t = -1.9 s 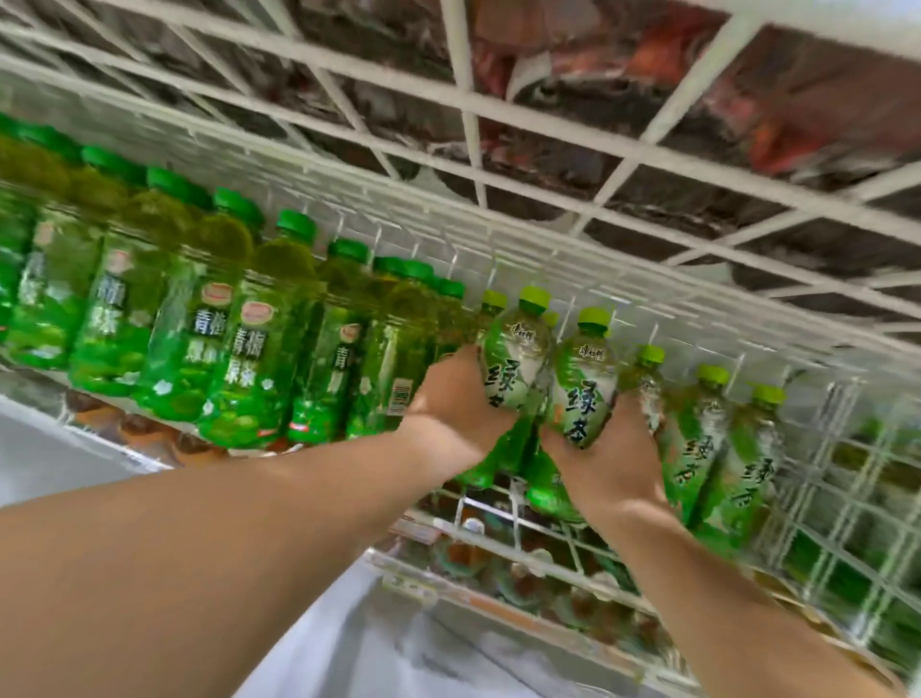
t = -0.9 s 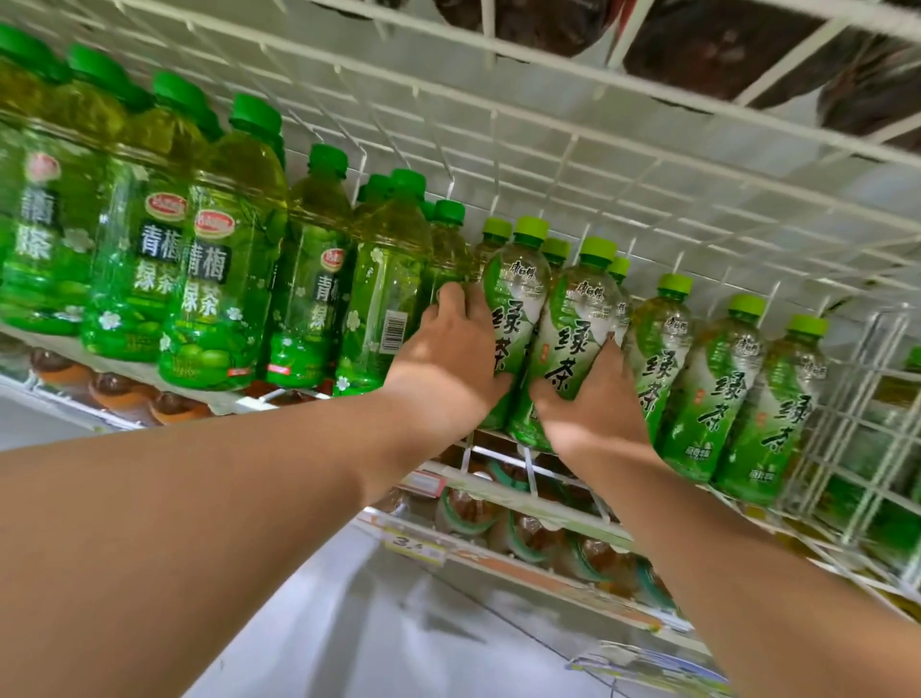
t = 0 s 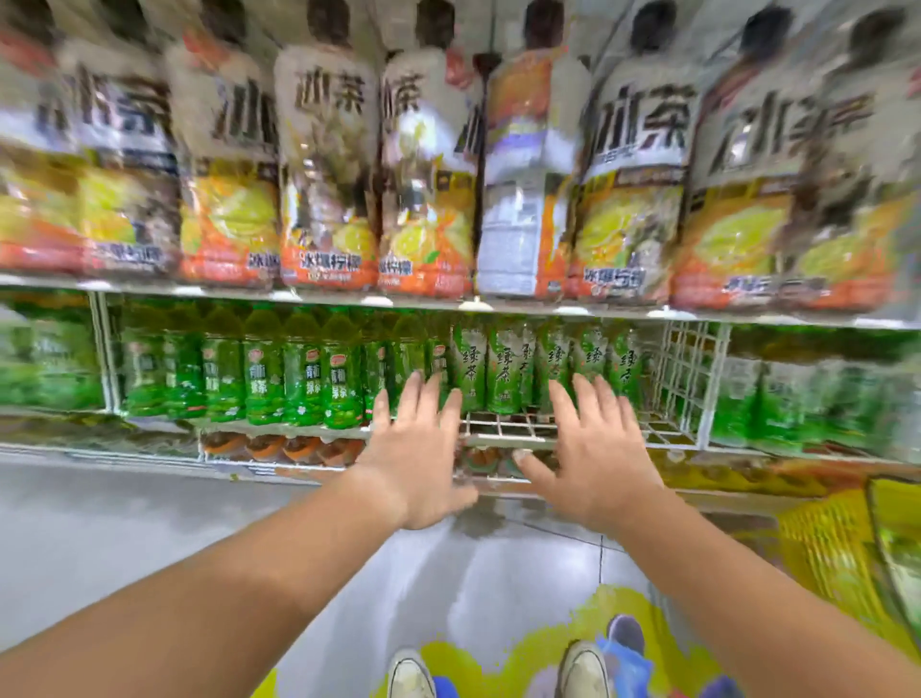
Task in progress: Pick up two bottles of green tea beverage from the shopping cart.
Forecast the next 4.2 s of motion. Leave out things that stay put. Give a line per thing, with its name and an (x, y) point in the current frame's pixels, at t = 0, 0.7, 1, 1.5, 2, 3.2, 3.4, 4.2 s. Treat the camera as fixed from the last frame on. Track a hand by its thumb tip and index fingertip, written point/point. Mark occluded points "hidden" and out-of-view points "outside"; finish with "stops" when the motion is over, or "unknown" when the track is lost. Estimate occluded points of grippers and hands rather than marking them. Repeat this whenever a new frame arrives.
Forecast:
left hand: (481, 483)/(456, 382) outside unknown
right hand: (521, 453)/(558, 383) outside unknown

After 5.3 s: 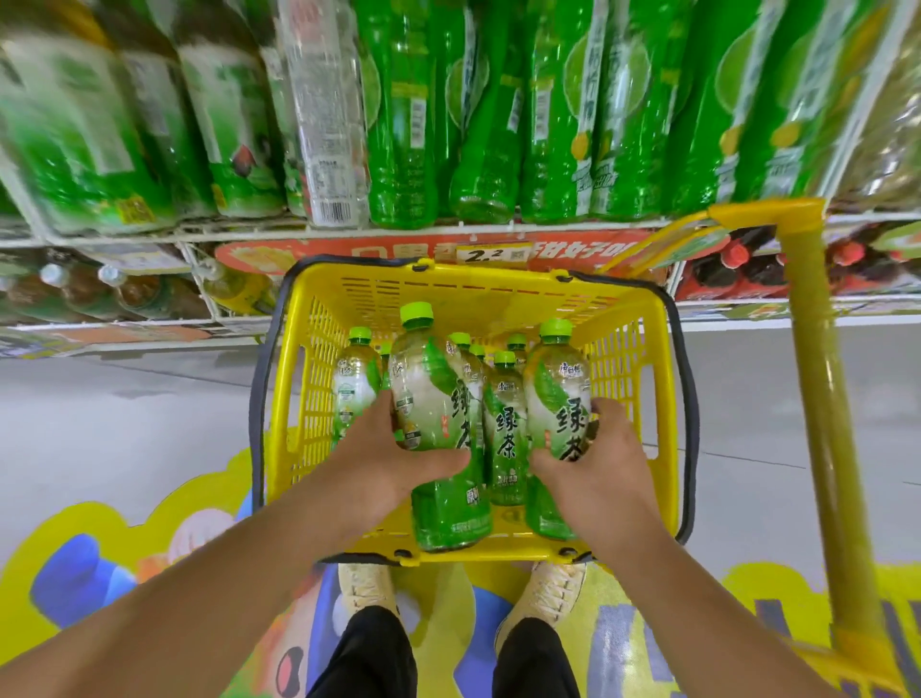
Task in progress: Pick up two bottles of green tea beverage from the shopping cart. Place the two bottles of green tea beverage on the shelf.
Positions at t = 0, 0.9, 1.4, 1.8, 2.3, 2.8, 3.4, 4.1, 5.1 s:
green tea bottle with lime cap: (436, 426) hidden hidden hidden hidden hidden hidden outside outside
green tea bottle with lime cap: (557, 427) hidden hidden hidden hidden hidden hidden outside outside

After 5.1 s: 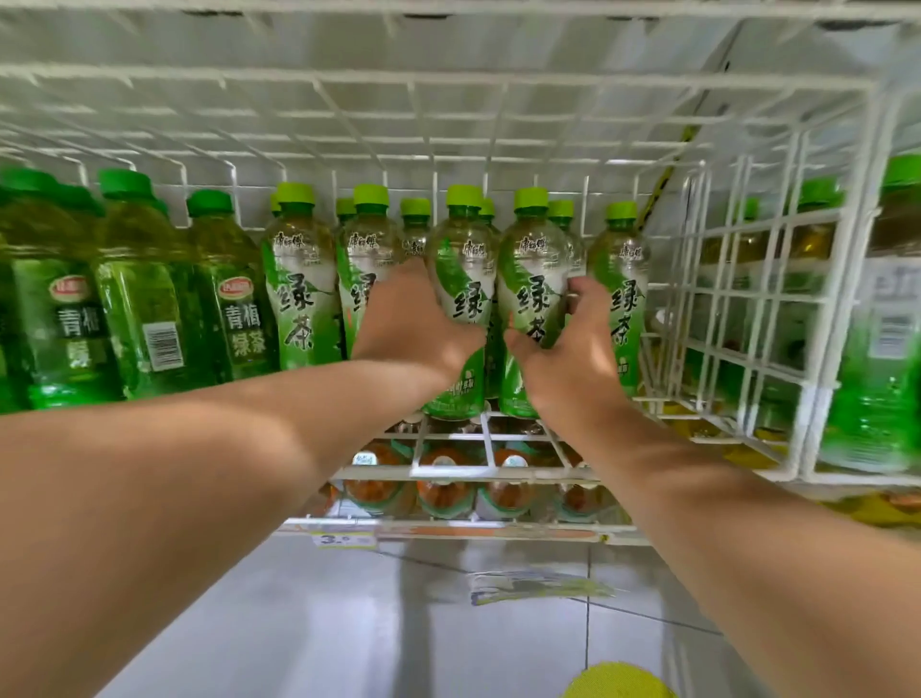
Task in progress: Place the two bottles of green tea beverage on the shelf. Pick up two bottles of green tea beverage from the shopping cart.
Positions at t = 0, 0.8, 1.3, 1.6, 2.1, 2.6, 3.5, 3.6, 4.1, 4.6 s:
green tea bottle with lime cap: (459, 302) (445, 299) (447, 280) (447, 280) hidden hidden hidden hidden hidden hidden
left hand: (473, 332)/(444, 307) (461, 317)/(406, 274) (447, 450)/(414, 318) unknown
right hand: (510, 329)/(557, 279) (518, 347)/(568, 279) (514, 440)/(597, 281) (643, 650)/(833, 279) unknown

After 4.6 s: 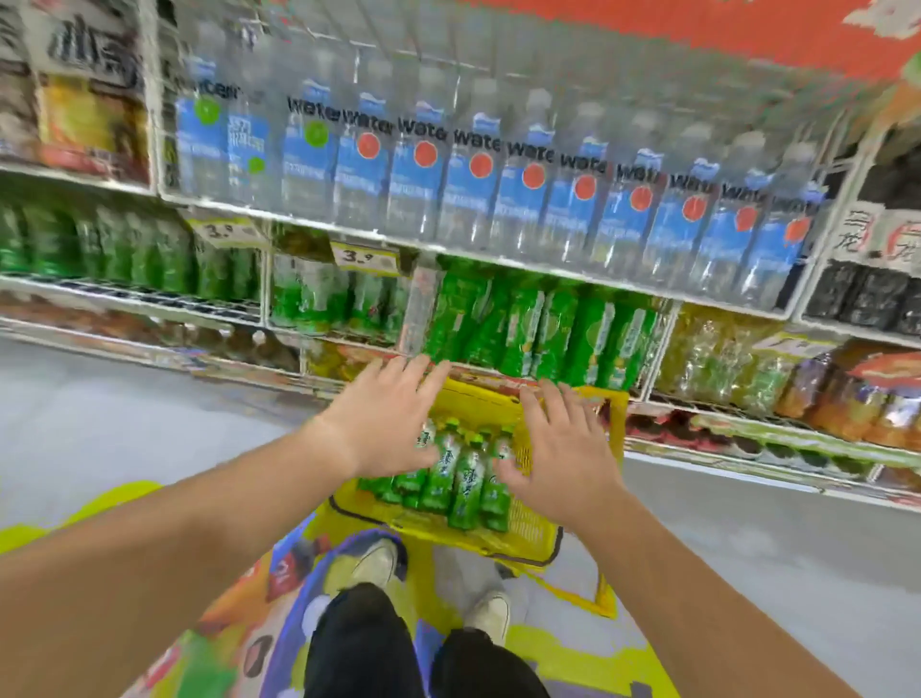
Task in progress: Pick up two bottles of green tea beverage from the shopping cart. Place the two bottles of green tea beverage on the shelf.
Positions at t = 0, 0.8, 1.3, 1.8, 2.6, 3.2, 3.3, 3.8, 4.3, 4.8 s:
green tea bottle with lime cap: (422, 456) (422, 456) (420, 449) (421, 449) (423, 424) (287, 329) (234, 307) outside outside outside
green tea bottle with lime cap: (498, 481) (498, 481) (498, 475) (499, 474) (500, 450) (518, 367) (500, 343) (292, 251) outside outside
left hand: (447, 443)/(444, 353) (428, 486)/(423, 436) (427, 470)/(404, 445) (434, 472)/(410, 450) (436, 459)/(405, 425) (321, 399)/(245, 336) (278, 378)/(188, 314) outside outside outside
right hand: (494, 452)/(525, 382) (460, 495)/(486, 456) (481, 479)/(508, 473) (486, 481)/(494, 484) (482, 468)/(500, 466) (475, 408)/(514, 394) (456, 385)/(500, 371) (244, 330)/(308, 284) outside outside

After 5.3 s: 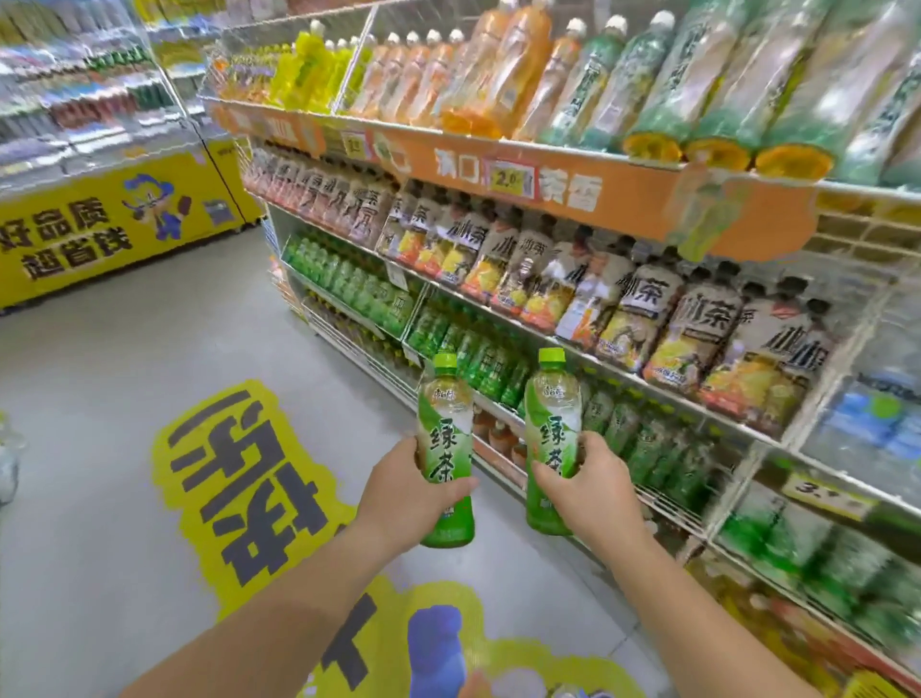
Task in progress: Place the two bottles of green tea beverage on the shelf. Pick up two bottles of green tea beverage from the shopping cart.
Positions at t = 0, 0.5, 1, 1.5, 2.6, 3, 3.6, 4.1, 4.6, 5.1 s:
green tea bottle with lime cap: (445, 449) (527, 398) (599, 415) (645, 422) (672, 444) (671, 444) (667, 443) (667, 443) (667, 443) hidden
green tea bottle with lime cap: (551, 440) (584, 418) (643, 449) (682, 450) (703, 466) (702, 464) (699, 464) (699, 464) (699, 464) hidden
left hand: (476, 482)/(449, 460) (531, 451)/(518, 433) (602, 454)/(591, 439) (665, 456)/(642, 444) (678, 474)/(671, 458) (680, 477)/(668, 463) (660, 478)/(660, 459) (623, 477)/(637, 438) (595, 470)/(616, 431) (629, 462)/(685, 414)
right hand: (532, 462)/(558, 450) (571, 444)/(588, 440) (636, 472)/(649, 474) (680, 469)/(686, 470) (698, 483)/(716, 488) (696, 482)/(726, 483) (685, 498)/(714, 482) (644, 491)/(676, 475) (641, 489)/(690, 483) (702, 514)/(804, 522)

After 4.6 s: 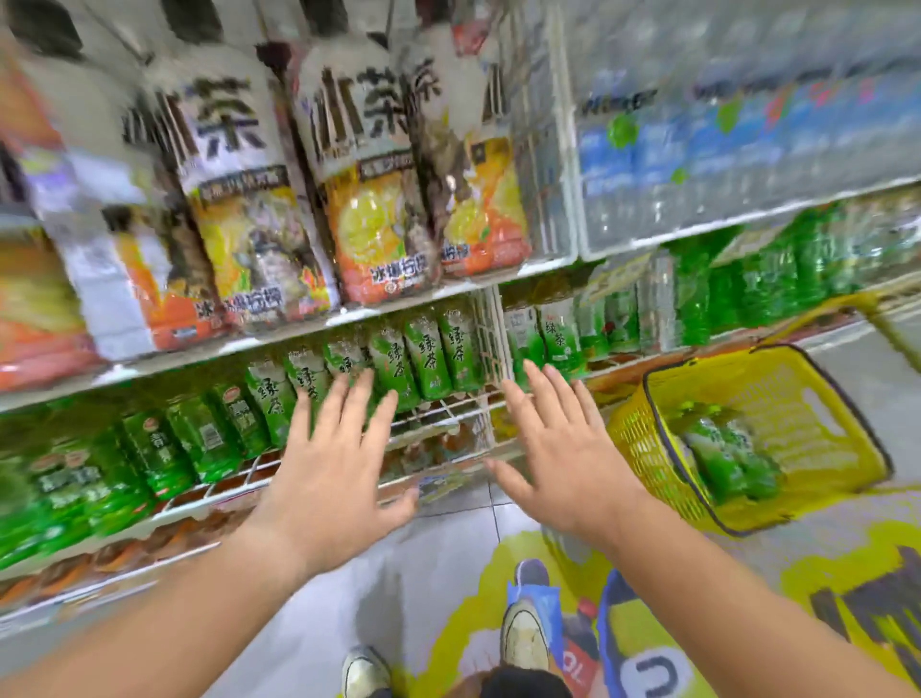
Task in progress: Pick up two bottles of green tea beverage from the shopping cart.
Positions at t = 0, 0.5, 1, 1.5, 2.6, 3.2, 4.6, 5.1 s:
green tea bottle with lime cap: hidden hidden hidden hidden (761, 434) (761, 434) (738, 428) (870, 323)
green tea bottle with lime cap: hidden hidden hidden hidden (820, 426) (820, 426) (817, 410) outside
left hand: (415, 493)/(377, 405) (611, 555)/(552, 327) outside outside (885, 411)/(834, 351) (751, 463)/(703, 427) (776, 445)/(764, 451) outside
right hand: (490, 455)/(511, 383) (819, 515)/(860, 353) outside outside (917, 408)/(880, 363) (774, 453)/(757, 416) (792, 430)/(798, 430) outside

